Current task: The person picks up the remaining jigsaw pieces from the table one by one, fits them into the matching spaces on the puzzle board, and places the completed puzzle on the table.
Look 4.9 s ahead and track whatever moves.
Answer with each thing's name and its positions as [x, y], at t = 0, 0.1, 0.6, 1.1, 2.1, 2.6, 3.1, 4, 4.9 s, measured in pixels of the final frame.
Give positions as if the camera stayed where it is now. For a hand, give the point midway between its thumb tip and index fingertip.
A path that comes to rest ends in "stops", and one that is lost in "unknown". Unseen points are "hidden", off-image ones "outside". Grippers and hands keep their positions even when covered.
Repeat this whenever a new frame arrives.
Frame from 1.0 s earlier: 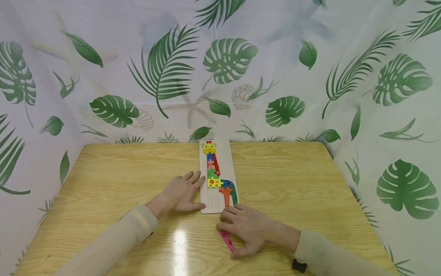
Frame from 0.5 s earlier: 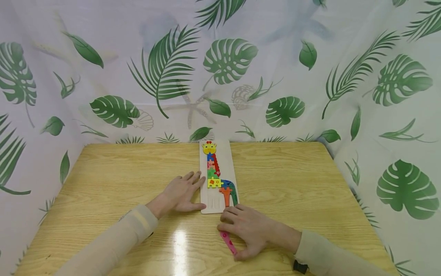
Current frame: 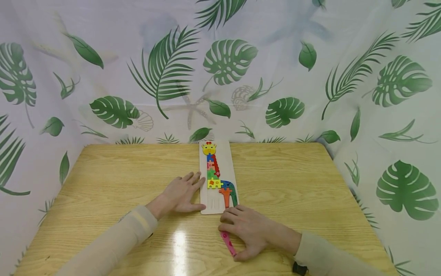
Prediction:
pink giraffe leg puzzle piece: [228, 243] [228, 243] [227, 241] [224, 235] [218, 221] [215, 213] [215, 207] [213, 200] [212, 198]
right hand: [231, 234] [231, 234] [231, 232] [228, 226] [223, 213] [220, 205] [220, 200] [219, 193] [217, 192]

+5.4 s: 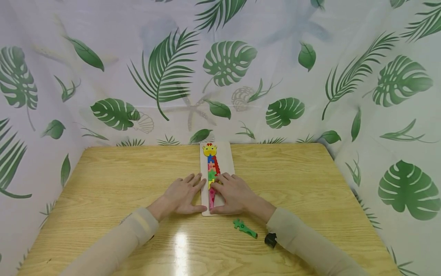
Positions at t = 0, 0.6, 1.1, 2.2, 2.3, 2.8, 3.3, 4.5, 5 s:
right hand: [217, 193] [217, 194] [217, 194] [217, 196] [218, 197] [222, 203] [228, 210] [236, 222] [239, 224]

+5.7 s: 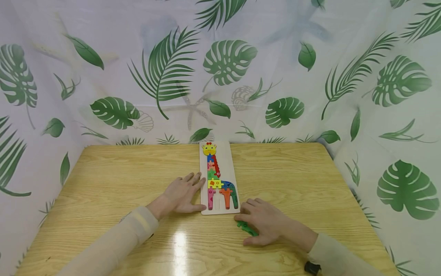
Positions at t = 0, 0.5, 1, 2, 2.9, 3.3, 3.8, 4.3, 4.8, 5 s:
green giraffe leg puzzle piece: [247, 228] [249, 228] [251, 229] [252, 230] [248, 228] [244, 226] [239, 222] [235, 218] [232, 213] [230, 210]
right hand: [242, 223] [247, 222] [250, 223] [253, 222] [250, 221] [246, 219] [242, 215] [238, 212] [235, 207] [233, 205]

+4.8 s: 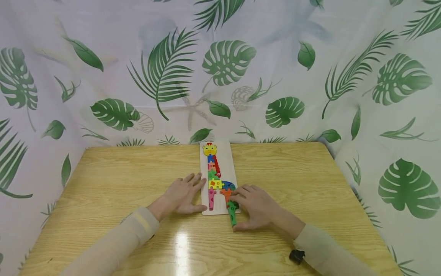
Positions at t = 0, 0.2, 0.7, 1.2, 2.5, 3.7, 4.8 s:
green giraffe leg puzzle piece: [232, 213] [230, 211] [225, 205] [221, 203] [218, 199] stops
right hand: [236, 207] [234, 205] [229, 200] [227, 199] [222, 194] stops

